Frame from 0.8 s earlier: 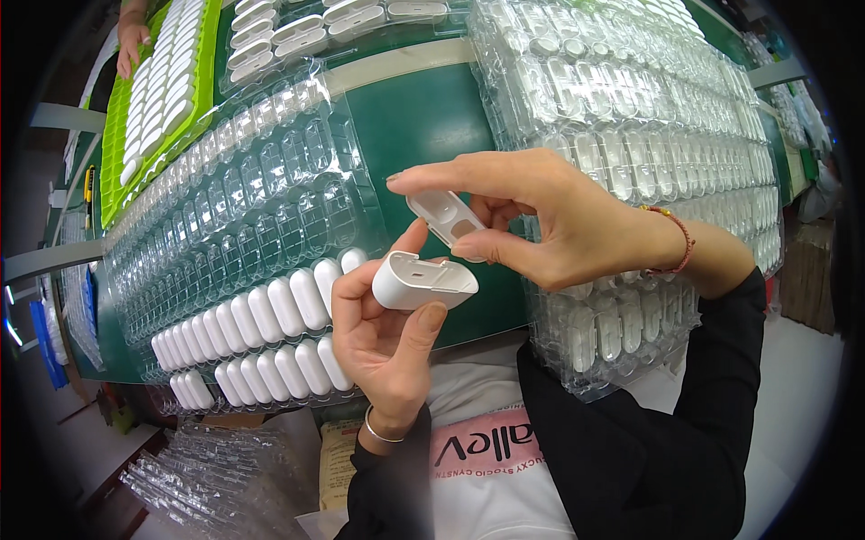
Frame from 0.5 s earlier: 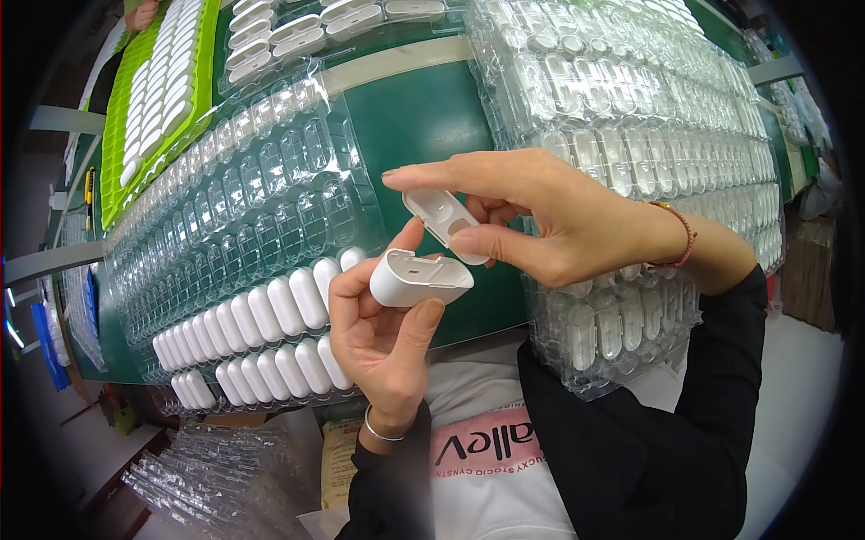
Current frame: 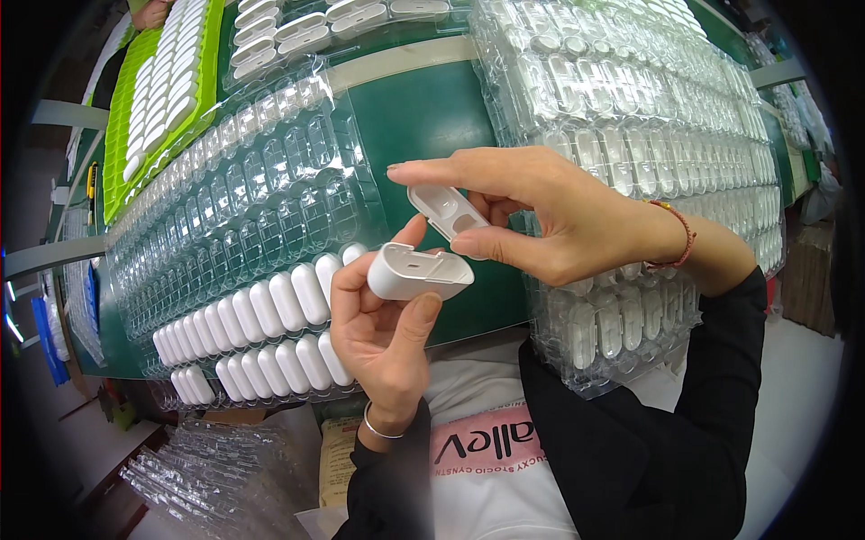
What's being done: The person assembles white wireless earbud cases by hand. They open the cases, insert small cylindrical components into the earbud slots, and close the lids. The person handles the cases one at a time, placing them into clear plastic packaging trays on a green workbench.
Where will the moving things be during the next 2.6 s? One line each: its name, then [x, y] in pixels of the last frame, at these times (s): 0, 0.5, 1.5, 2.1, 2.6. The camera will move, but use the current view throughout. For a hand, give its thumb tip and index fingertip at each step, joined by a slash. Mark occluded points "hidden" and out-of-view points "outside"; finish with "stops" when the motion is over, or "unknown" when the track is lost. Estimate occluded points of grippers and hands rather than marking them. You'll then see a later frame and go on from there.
white earbud case body: [419, 273] [435, 259] [393, 287] [291, 266] [302, 305]
white earbud case lid: [447, 215] [450, 220] [394, 247] [297, 226] [305, 274]
left hand: [427, 293]/[383, 241] [429, 278]/[407, 226] [395, 309]/[361, 260] [349, 278]/[248, 262] [344, 313]/[243, 295]
right hand: [469, 246]/[407, 182] [469, 238]/[403, 194] [427, 232]/[388, 201] [322, 291]/[325, 277] outside

